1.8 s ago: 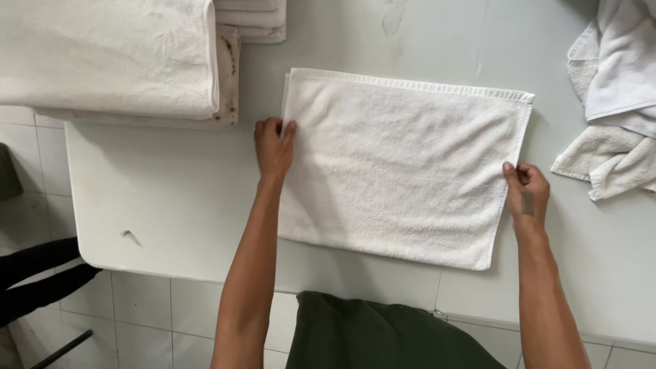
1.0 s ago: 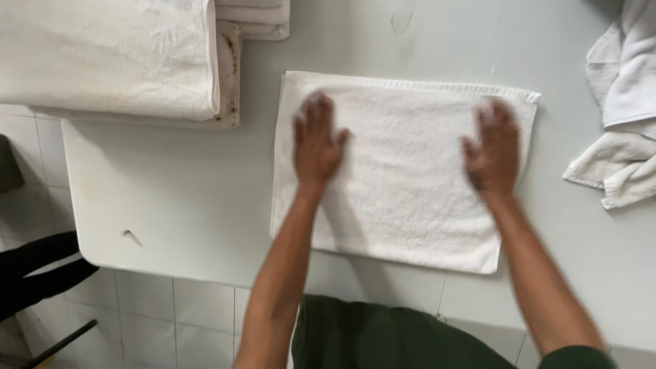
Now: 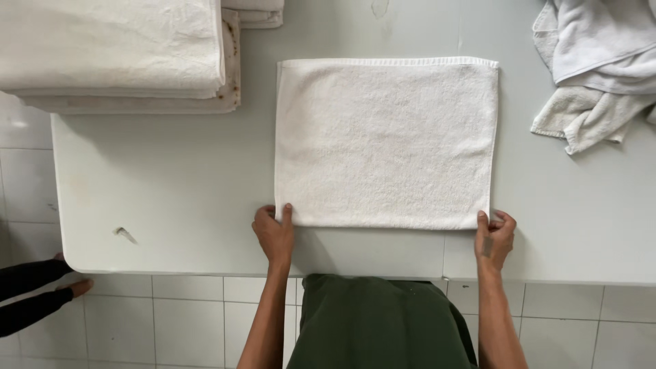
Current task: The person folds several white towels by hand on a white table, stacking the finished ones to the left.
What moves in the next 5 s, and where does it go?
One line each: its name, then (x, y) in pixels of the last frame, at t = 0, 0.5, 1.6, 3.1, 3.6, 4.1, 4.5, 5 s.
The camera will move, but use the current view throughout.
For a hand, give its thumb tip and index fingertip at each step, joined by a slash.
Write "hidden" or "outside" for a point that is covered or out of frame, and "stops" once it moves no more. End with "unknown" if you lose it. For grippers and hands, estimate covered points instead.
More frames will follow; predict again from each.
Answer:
white hand towel: (385, 145) (375, 170) (375, 170) (379, 148) (380, 150) (385, 153) (383, 148) (381, 148)
left hand: (291, 210)/(276, 214) (276, 234)/(267, 233) (277, 156)/(265, 147) (278, 161)/(265, 157) (287, 129)/(276, 128) (283, 114)/(276, 117) (281, 115)/(268, 113) (379, 158)/(378, 131)
right hand: (479, 215)/(498, 216) (465, 251)/(476, 244) (472, 165)/(478, 158) (473, 182)/(485, 172) (467, 150)/(492, 138) (478, 149)/(502, 135) (481, 146)/(514, 134) (381, 162)/(383, 136)

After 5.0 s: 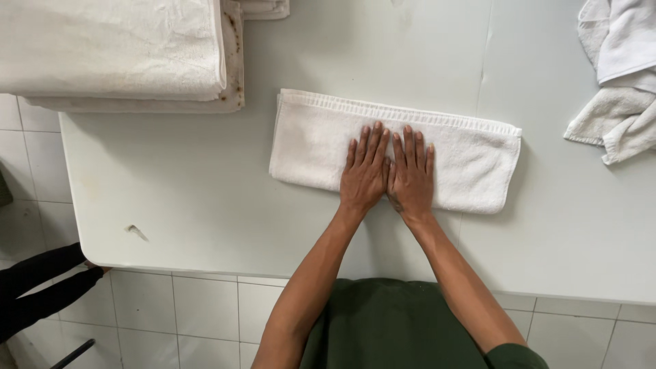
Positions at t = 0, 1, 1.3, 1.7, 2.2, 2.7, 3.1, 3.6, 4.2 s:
white hand towel: (395, 152) (395, 152) (395, 152) (394, 148) (387, 164) (338, 222) (15, 72) (94, 34) (97, 27)
left hand: (391, 162)/(391, 134) (365, 147)/(342, 120) (317, 174)/(295, 149) (296, 161)/(278, 163) (275, 186)/(272, 187) (171, 243)/(173, 253) outside outside (55, 28)/(26, 0)
right hand: (393, 166)/(396, 139) (433, 164)/(455, 136) (448, 185)/(462, 157) (486, 189)/(525, 186) (494, 194)/(495, 185) (484, 183)/(485, 176) (272, 27)/outside (245, 74)/(248, 52) (156, 72)/(152, 29)

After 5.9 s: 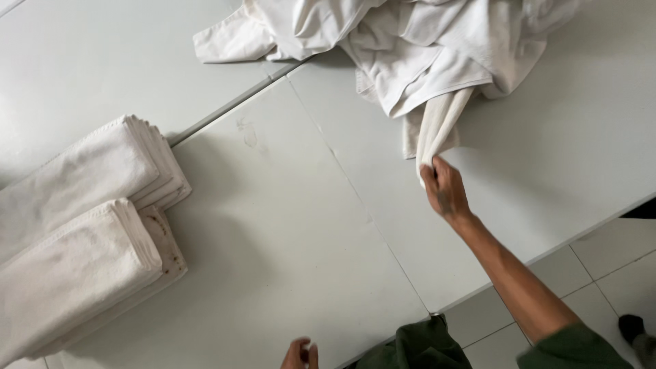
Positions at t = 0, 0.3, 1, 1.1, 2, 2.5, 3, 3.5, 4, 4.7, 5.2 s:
off-white terry towel: (435, 125) (437, 144) (427, 153) stops
white hand towel with label: hidden hidden outside (462, 18) (356, 247) (337, 272) (327, 264) (304, 204) (318, 204) (330, 226) (334, 242)
right hand: (426, 171)/(438, 186) (439, 191)/(455, 200) (451, 32)/(454, 44) (466, 69)/(463, 79) (399, 275)/(392, 270) (383, 225)/(376, 201) (359, 172)/(361, 157) (362, 156)/(370, 144) (460, 295)/(452, 280) (482, 340)/(481, 336) (486, 364)/(484, 352)

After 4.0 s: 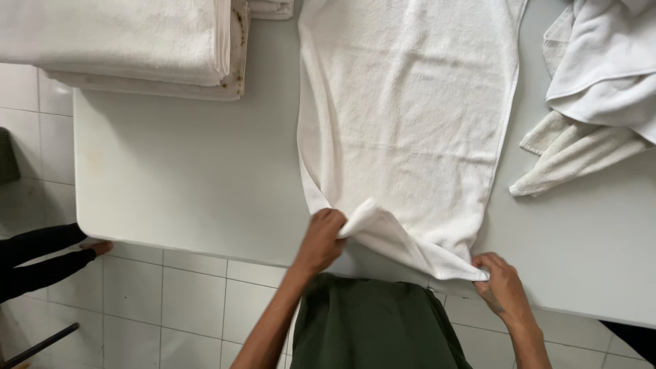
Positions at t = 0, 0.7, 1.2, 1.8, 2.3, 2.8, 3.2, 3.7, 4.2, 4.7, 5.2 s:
white hand towel with label: (408, 123) (396, 152) (391, 169) (388, 154) (391, 159) (408, 157) (402, 149) (402, 149) (402, 149) (399, 151) (390, 188)
left hand: (337, 243)/(343, 234) (266, 291)/(270, 289) (262, 309)/(261, 309) (280, 131)/(282, 134) (311, 39)/(304, 38) outside (376, 27)/outside (387, 144)/(374, 114) (284, 270)/(267, 257) (279, 269)/(271, 265) (257, 318)/(245, 300)
right hand: (470, 289)/(474, 274) (455, 329)/(457, 326) (448, 347)/(451, 338) (490, 128)/(502, 132) (511, 45)/(526, 40) (535, 24)/(553, 22) (471, 37)/(495, 5) (401, 138)/(424, 112) (436, 298)/(466, 289) (441, 299)/(450, 294) outside/(497, 357)

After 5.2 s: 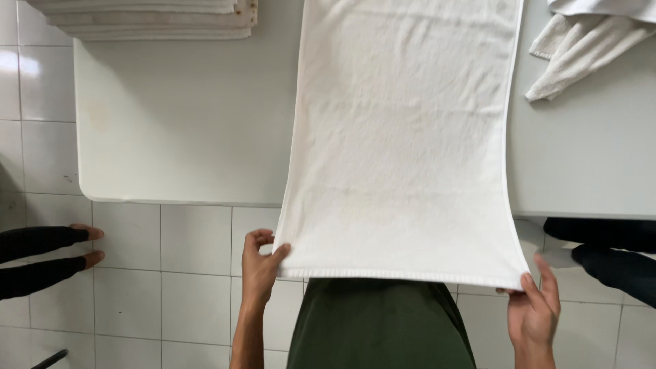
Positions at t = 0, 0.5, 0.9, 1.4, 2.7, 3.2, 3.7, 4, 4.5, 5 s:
white hand towel with label: (405, 123) (410, 70) (410, 74) (406, 56) (407, 67) (415, 43) stops
left hand: (288, 250)/(272, 237) (281, 115)/(275, 106) (314, 2)/(314, 2) outside (301, 121)/(292, 137) (383, 75)/(370, 49) (382, 25)/outside (358, 7)/outside (311, 65)/(286, 58) (309, 51)/(298, 58)
right hand: (525, 283)/(539, 263) (575, 147)/(573, 134) (526, 5)/(530, 4) outside (497, 154)/(506, 166) (454, 66)/(463, 41) (464, 13)/outside (484, 10)/outside (502, 82)/(522, 74) (509, 66)/(520, 67)

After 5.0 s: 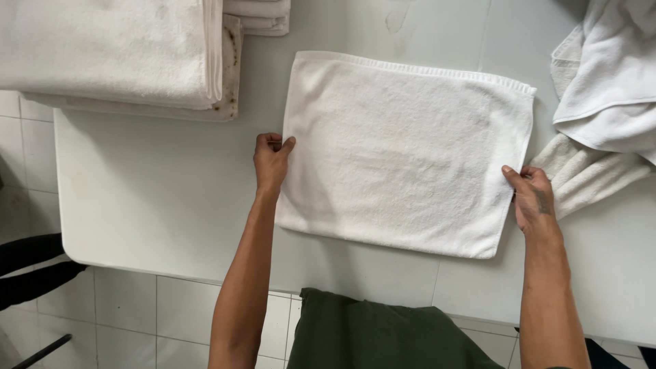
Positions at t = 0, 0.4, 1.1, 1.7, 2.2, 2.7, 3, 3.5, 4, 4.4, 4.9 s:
white hand towel with label: (404, 156) (400, 154) (433, 107) (391, 165) (394, 166) (395, 167) (393, 167) (397, 163) (393, 165) (393, 165) (392, 159)
left hand: (293, 143)/(282, 145) (284, 141)/(288, 149) (250, 88)/(227, 85) (280, 189)/(270, 176) (292, 156)/(277, 144) (299, 133)/(291, 129) (294, 123)/(282, 125) (295, 117)/(289, 114) (381, 177)/(373, 143) (332, 162)/(311, 136) (290, 185)/(264, 180)
right hand: (505, 173)/(517, 173) (515, 175)/(515, 172) (625, 137)/(647, 123) (493, 212)/(505, 202) (497, 171)/(520, 163) (498, 162)/(504, 156) (502, 158)/(510, 157) (502, 150)/(514, 148) (424, 172)/(443, 136) (468, 172)/(487, 145) (485, 195)/(515, 190)

